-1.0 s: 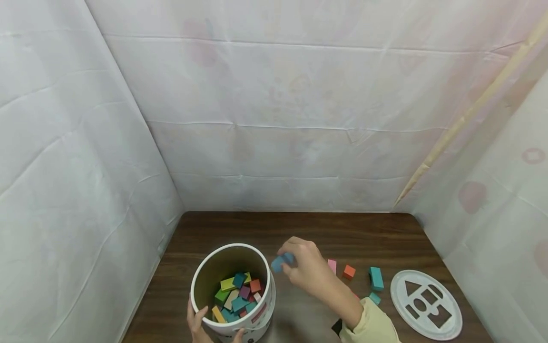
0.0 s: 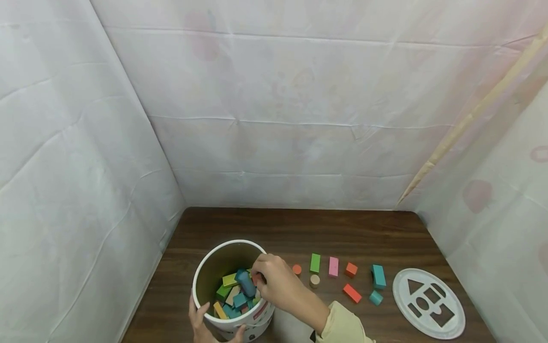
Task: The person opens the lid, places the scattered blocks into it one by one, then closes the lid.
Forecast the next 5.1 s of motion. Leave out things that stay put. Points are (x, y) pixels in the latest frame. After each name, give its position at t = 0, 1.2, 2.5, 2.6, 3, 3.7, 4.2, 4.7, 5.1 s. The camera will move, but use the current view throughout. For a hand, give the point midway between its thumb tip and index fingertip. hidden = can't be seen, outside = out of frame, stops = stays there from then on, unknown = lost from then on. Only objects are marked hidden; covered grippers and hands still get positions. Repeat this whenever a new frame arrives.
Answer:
blue cylinder block: (246, 283) (233, 287) stops
right hand: (252, 282) (275, 267) (293, 272) (293, 272) (294, 272) (294, 276) (297, 280) (297, 276) (296, 269)

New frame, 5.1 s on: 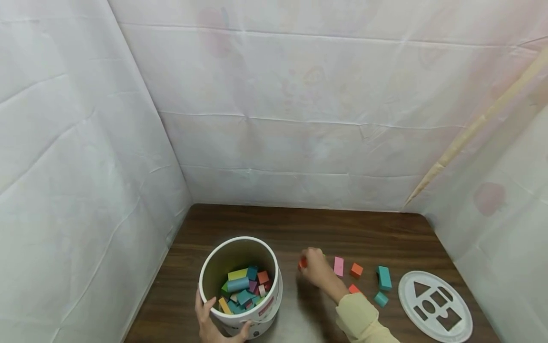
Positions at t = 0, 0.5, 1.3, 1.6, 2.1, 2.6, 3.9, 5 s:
orange cylinder block: (303, 263) (303, 256) (290, 251) (282, 252) (270, 259) (239, 308) stops
right hand: (301, 268) (299, 259) (285, 255) (277, 256) (266, 263) (260, 271) (288, 264) (314, 275)

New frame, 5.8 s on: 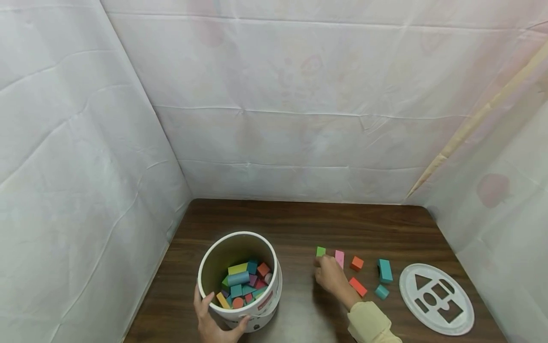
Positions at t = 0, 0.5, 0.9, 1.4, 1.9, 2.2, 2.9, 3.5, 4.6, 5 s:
natural wood cylinder block: hidden hidden (317, 276) (318, 276) (316, 277) (318, 277) (317, 272) (313, 266) (298, 262) (288, 258)
right hand: (317, 271) (316, 274) (315, 277) (316, 281) (313, 281) (314, 281) (315, 276) (310, 269) (292, 267) (280, 263)

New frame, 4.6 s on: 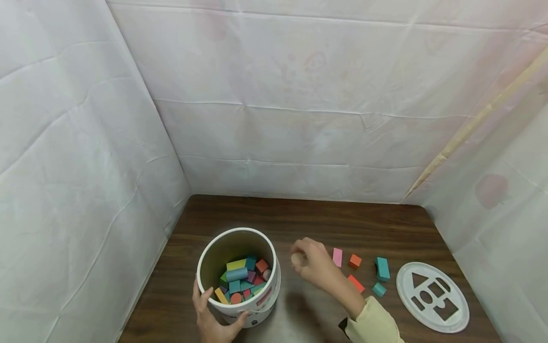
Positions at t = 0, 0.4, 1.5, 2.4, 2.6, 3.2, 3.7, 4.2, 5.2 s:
natural wood cylinder block: (297, 259) (287, 255) (260, 268) (253, 276) (252, 277) hidden hidden hidden hidden
right hand: (291, 264) (279, 260) (252, 274) (249, 279) (247, 280) (244, 283) (244, 283) (254, 283) (290, 279)

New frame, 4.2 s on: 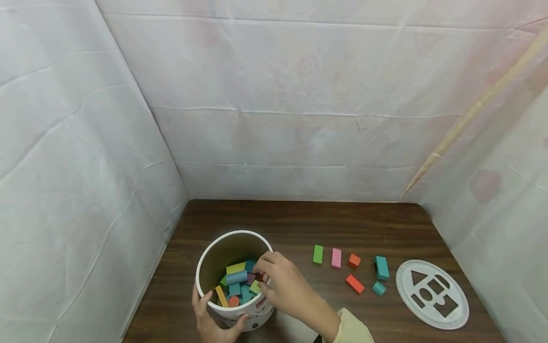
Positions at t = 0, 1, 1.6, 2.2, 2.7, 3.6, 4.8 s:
right hand: (253, 283) (289, 279) (303, 282) (318, 282) (328, 283) (350, 285) (357, 288)

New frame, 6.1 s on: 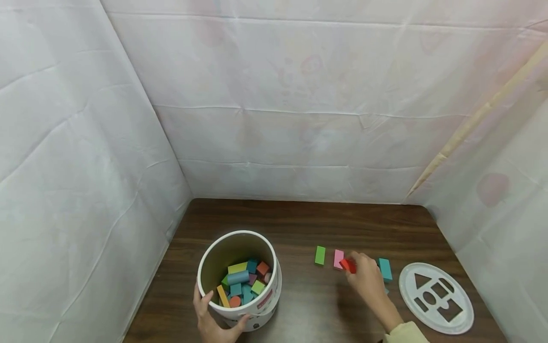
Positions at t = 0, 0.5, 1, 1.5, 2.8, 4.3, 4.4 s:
red rectangular block: (348, 266) (342, 260) (332, 255) (319, 253) (269, 257) (253, 291) (248, 299)
right hand: (346, 269) (339, 263) (328, 259) (314, 257) (264, 262) (250, 275) (250, 275)

